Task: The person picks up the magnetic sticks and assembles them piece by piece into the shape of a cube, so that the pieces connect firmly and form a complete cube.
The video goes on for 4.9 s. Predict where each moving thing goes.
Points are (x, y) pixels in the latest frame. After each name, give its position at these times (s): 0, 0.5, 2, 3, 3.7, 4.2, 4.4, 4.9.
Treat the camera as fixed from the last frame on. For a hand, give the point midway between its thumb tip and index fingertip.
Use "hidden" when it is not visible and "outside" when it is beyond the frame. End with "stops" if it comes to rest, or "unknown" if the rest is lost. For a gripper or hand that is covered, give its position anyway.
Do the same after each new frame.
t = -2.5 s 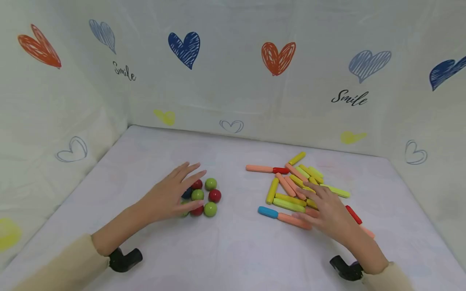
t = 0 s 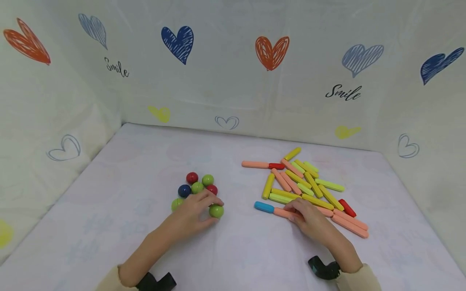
green magnetic ball: (216, 211) (227, 237) (226, 236) (222, 237) (221, 236) (221, 237) stops
peach magnetic stick: (290, 215) (290, 215) (258, 237) (248, 243) (248, 241) (248, 243) (244, 242) (244, 242)
left hand: (217, 217) (229, 242) (228, 241) (230, 245) (230, 244) (229, 244) stops
right hand: (285, 216) (283, 214) (256, 241) (250, 249) (259, 248) (259, 239) (251, 219) (216, 190)

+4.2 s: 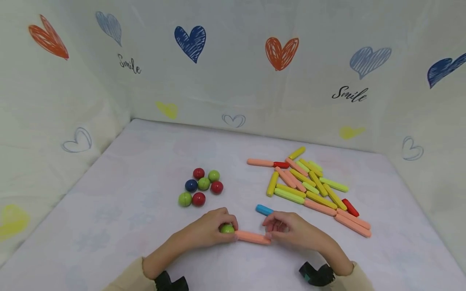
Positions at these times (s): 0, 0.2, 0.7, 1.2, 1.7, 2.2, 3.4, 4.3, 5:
red magnetic ball: (216, 188) (216, 188) (216, 188) (216, 188) (216, 187) (245, 191) (273, 239) stops
short blue magnetic stick: (265, 210) (265, 210) (265, 210) (265, 210) (265, 210) (265, 210) (265, 210) (316, 186) (336, 189)
right hand: (264, 234) (257, 215) (223, 186) (216, 188) (215, 189) (245, 195) (271, 227) (320, 191) (336, 190)

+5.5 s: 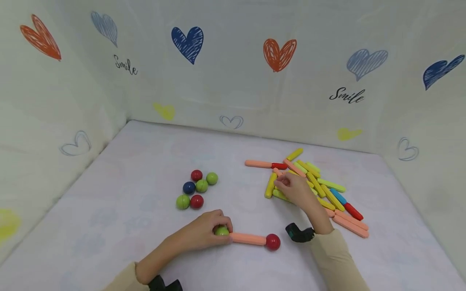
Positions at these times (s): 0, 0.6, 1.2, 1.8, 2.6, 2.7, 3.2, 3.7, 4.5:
yellow magnetic stick: (271, 185) (267, 184) (271, 215) (269, 220) (270, 221) (269, 222) (268, 220) stops
red magnetic ball: (197, 201) (197, 201) (197, 201) (197, 201) (197, 201) (197, 201) (196, 200) (210, 202) (230, 211)
left hand: (229, 241) (230, 241) (229, 242) (226, 247) (199, 204) (194, 202) (192, 203) (206, 202) (234, 216)
right hand: (275, 185) (269, 185) (270, 223) (267, 228) stops

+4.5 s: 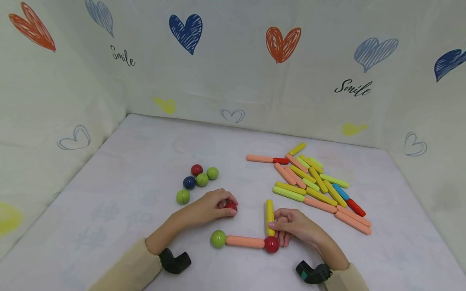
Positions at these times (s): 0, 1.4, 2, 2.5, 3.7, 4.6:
green magnetic ball: (218, 238) (218, 238) (206, 217) (209, 206) (226, 183) (225, 185)
peach magnetic stick: (245, 242) (245, 242) (227, 232) (222, 227) (224, 204) (224, 207)
red magnetic ball: (271, 244) (271, 244) (247, 250) (235, 250) (222, 229) (221, 231)
yellow magnetic stick: (270, 217) (270, 220) (263, 230) (257, 235) (248, 230) (247, 233)
red magnetic ball: (231, 208) (270, 197) (277, 211) (276, 221) (273, 232) (272, 234)
lime green magnetic stick: (288, 194) (288, 194) (288, 194) (288, 194) (289, 191) (276, 208)
left hand: (234, 213) (248, 220) (214, 226) (213, 210) (227, 210) (225, 213)
right hand: (268, 226) (267, 229) (258, 244) (278, 217) (296, 200) (272, 222)

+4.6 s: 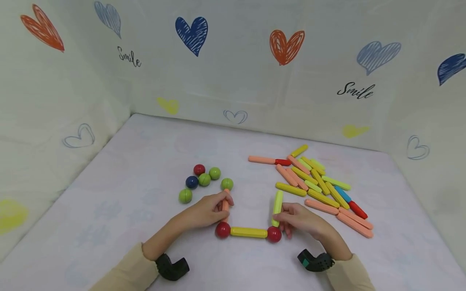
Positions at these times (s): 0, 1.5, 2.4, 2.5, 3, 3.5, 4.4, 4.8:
green magnetic ball: (185, 196) (185, 196) (186, 196) (186, 196) (188, 207) (211, 195) (260, 186) (266, 191)
left hand: (227, 213) (185, 192) (182, 198) (182, 198) (187, 207) (211, 198) (261, 187) (266, 190)

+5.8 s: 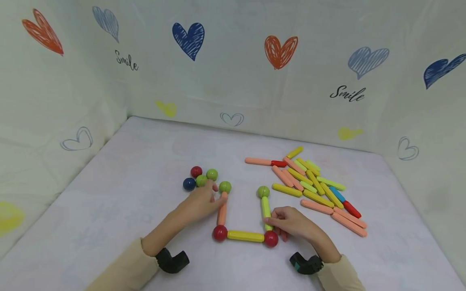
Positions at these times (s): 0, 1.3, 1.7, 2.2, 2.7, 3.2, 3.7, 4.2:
peach magnetic stick: (317, 207) hidden (315, 206) (315, 206) (315, 197) (283, 191) (252, 189) (252, 196)
left hand: (219, 198) (220, 216) stops
right hand: (267, 226) (296, 205) (319, 207) (320, 212) (319, 206) (284, 197) (256, 195) (254, 201)

